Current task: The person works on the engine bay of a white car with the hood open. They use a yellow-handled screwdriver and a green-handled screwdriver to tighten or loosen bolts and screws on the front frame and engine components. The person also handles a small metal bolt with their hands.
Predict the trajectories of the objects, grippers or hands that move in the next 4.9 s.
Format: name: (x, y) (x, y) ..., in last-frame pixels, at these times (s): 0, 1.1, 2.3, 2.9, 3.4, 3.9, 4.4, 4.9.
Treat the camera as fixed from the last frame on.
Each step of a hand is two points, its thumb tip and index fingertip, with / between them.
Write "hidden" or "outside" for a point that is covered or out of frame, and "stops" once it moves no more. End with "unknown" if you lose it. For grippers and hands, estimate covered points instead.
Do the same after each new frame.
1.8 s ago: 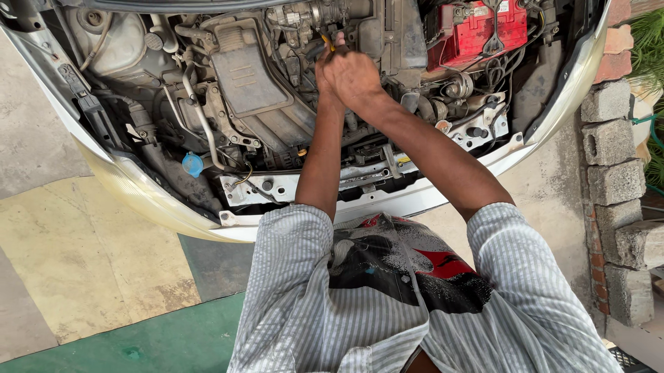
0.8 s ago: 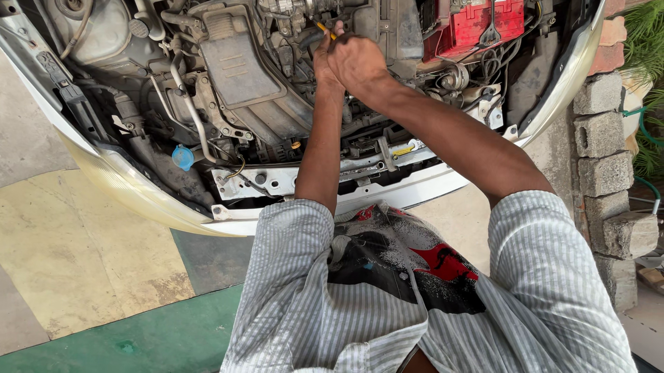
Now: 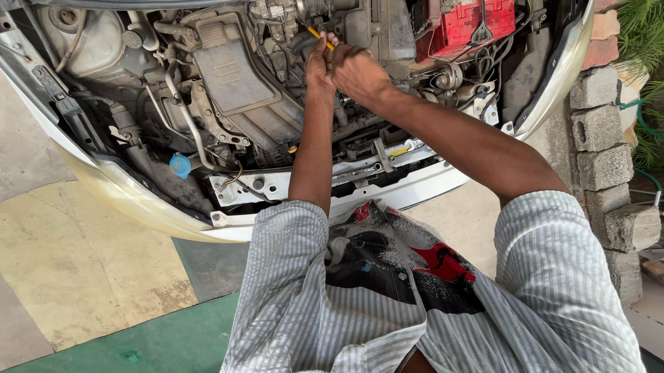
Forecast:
screwdriver with green handle and yellow shaft: (328, 45) (324, 42) hidden hidden hidden (336, 39) (339, 117) (347, 168)
left hand: (321, 31)/(327, 30) (318, 36)/(326, 29) (309, 28)/(319, 27) (301, 31)/(309, 28) (313, 30)/(319, 27) (334, 27)/(342, 31) (289, 68)/(304, 63) (291, 111)/(306, 119)
right hand: (356, 63)/(354, 48) (349, 74)/(347, 64) (319, 40)/(329, 36) (316, 48)/(317, 44) (321, 52)/(319, 35) (345, 43)/(363, 40) (363, 149)/(370, 141) (381, 197)/(370, 206)

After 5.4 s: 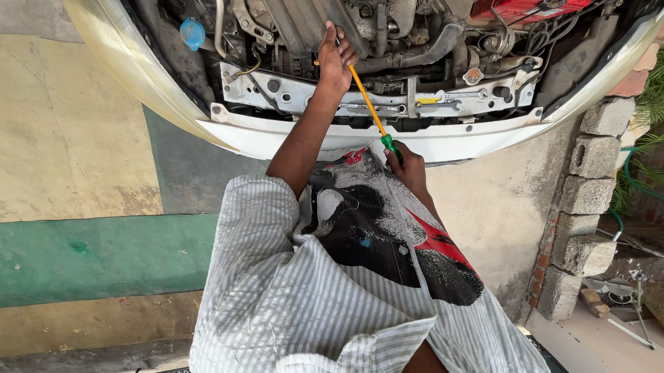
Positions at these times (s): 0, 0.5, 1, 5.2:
screwdriver with green handle and yellow shaft: (369, 105) (371, 138) (360, 161) (311, 111)
left hand: (326, 24)/(340, 40) (346, 67)/(360, 80) (313, 105)/(329, 113) unknown
right hand: (386, 150)/(390, 145) (381, 185)/(383, 183) (380, 194)/(383, 200) (306, 127)/(305, 131)

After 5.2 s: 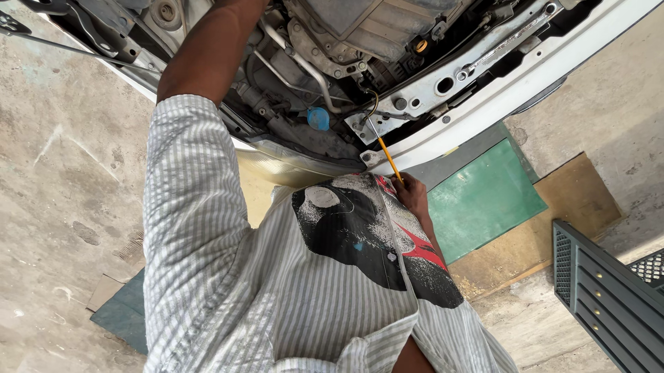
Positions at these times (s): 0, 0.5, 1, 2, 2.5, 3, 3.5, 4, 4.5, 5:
screwdriver with green handle and yellow shaft: (390, 161) (389, 158) (391, 148) (373, 162) (370, 175) (403, 162) (432, 152) (418, 138) (418, 112) (412, 94)
right hand: (394, 178)/(396, 177) (392, 175)/(393, 175) (393, 170)/(395, 169) (383, 183)/(382, 171) (379, 206)/(381, 196) (422, 196)/(423, 183) (457, 178)/(454, 167) (437, 171)/(441, 159) (436, 138)/(439, 126) (424, 118)/(426, 101)

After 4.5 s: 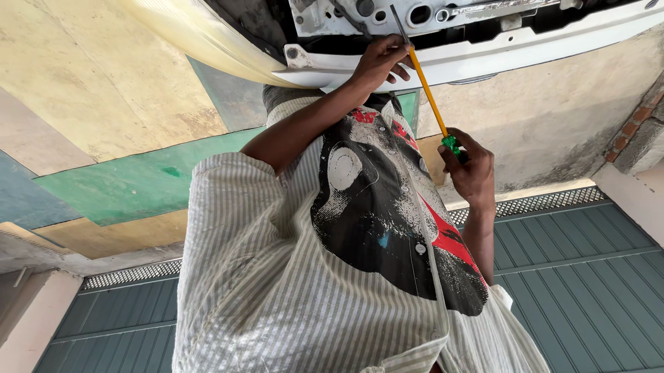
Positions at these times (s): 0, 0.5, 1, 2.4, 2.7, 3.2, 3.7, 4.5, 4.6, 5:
screwdriver with green handle and yellow shaft: (430, 97) (437, 74) (446, 17) outside outside (437, 2) (441, 25) (448, 101) (439, 106) (412, 127)
left hand: (408, 46)/(407, 55) (421, 19)/(422, 29) outside/(435, 12) outside/(433, 10) outside/(438, 14) outside/(435, 17) (438, 10)/(438, 30) (398, 22)/(406, 36) (378, 30)/(389, 44) (323, 81)/(346, 90)
right hand: (440, 147)/(447, 130) (445, 123)/(457, 102) (463, 58)/(468, 33) (464, 24)/(453, 13) (468, 31)/(456, 20) (465, 36)/(457, 22) (461, 74)/(462, 53) (476, 158)/(483, 142) (473, 161)/(481, 144) (462, 168)/(468, 154)

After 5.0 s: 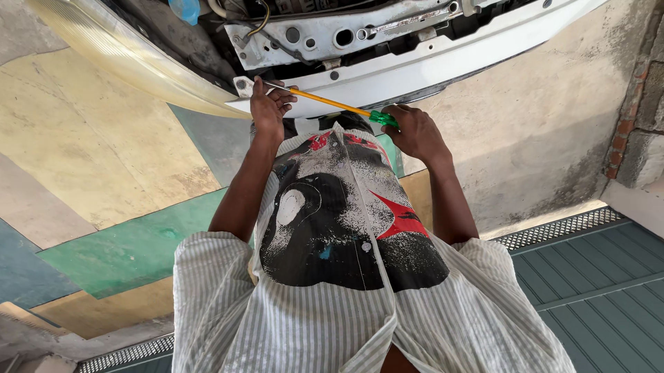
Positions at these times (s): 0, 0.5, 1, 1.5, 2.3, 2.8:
screwdriver with green handle and yellow shaft: (337, 105) (319, 128) (331, 130) (363, 123) (382, 124) (416, 90)
left hand: (257, 79)/(280, 86) (239, 129)/(262, 127) (261, 105)/(284, 111) (299, 96)/(320, 103) (332, 78)/(343, 90) (354, 73)/(356, 77)
right hand: (385, 129)/(387, 116) (360, 141)/(363, 128) (364, 158)/(370, 145) (388, 147)/(392, 136) (401, 143)/(405, 140) (441, 106)/(444, 100)

